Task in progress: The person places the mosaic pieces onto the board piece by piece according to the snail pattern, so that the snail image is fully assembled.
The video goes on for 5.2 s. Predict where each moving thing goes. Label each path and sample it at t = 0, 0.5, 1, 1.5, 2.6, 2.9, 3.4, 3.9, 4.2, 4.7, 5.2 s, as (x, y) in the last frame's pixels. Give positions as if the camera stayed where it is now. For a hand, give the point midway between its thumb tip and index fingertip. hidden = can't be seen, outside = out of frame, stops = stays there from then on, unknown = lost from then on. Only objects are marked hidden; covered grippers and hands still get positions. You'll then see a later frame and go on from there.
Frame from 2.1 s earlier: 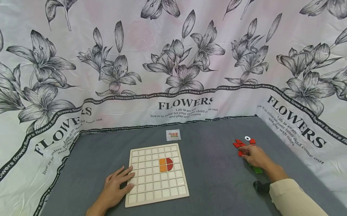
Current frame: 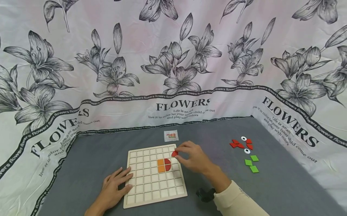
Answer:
red quarter-circle tile: (175, 154) (160, 158) (154, 163) stops
right hand: (177, 154) (163, 158) (157, 162) (157, 162) (202, 143) (219, 138) (238, 137) (241, 145) stops

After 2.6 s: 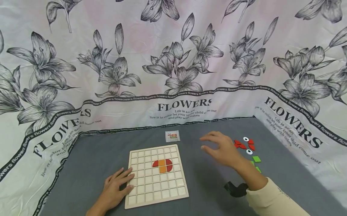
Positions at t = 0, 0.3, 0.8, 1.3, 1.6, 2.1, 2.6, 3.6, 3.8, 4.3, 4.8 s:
red quarter-circle tile: (242, 146) (242, 146) (242, 146) (242, 146) (242, 147) (242, 148) (241, 146) (206, 151) (197, 152) (169, 161) (157, 167)
right hand: (203, 144) (221, 138) (240, 138) (243, 145) (242, 146) (243, 148) (242, 147) (208, 153) (199, 154) (172, 162) (161, 168)

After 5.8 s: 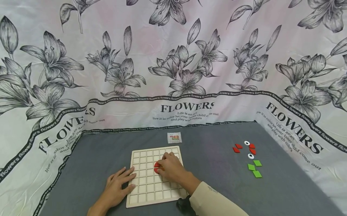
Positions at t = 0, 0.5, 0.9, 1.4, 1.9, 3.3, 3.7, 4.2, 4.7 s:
red quarter-circle tile: (236, 150) (236, 150) (236, 150) (236, 150) (236, 150) (236, 150) (239, 149) (222, 157) (196, 163)
right hand: (161, 166) (160, 166) (174, 157) (206, 146) (240, 142) (236, 150) (237, 150) (220, 158) (195, 163)

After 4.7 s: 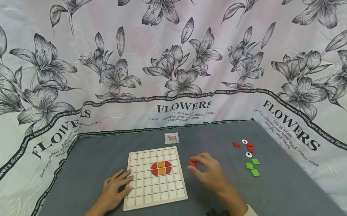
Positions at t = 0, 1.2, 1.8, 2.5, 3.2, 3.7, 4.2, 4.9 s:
red quarter-circle tile: (192, 163) (170, 177) stops
green square tile: (249, 166) (249, 166) (249, 166) (249, 166) (249, 166) (249, 166) (249, 166) (245, 160)
right hand: (191, 164) (169, 177) (170, 176) (203, 157) (244, 156) (249, 165) (249, 166) (245, 161)

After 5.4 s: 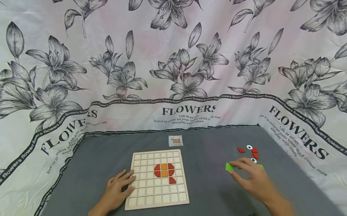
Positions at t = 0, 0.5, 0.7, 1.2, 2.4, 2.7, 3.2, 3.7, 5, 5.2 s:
green square tile: (230, 167) (195, 171) (183, 173) (166, 178) (165, 180) stops
green square tile: (261, 180) (261, 180) (261, 180) (261, 180) (261, 180) (261, 180) (261, 180) (261, 180) (251, 169) (240, 169)
right hand: (230, 169) (197, 171) (185, 172) (168, 177) (183, 174) (205, 171) (246, 162) (260, 171) (250, 169) (239, 170)

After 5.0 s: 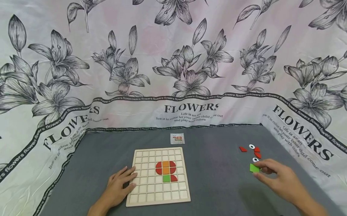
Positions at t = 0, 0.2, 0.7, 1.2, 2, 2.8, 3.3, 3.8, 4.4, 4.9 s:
green square tile: (254, 169) (243, 169) (204, 170) (176, 173) (159, 178) stops
right hand: (253, 169) (242, 170) (204, 172) (178, 174) (162, 177) (175, 167) (212, 154) (240, 145) (243, 148) (243, 148)

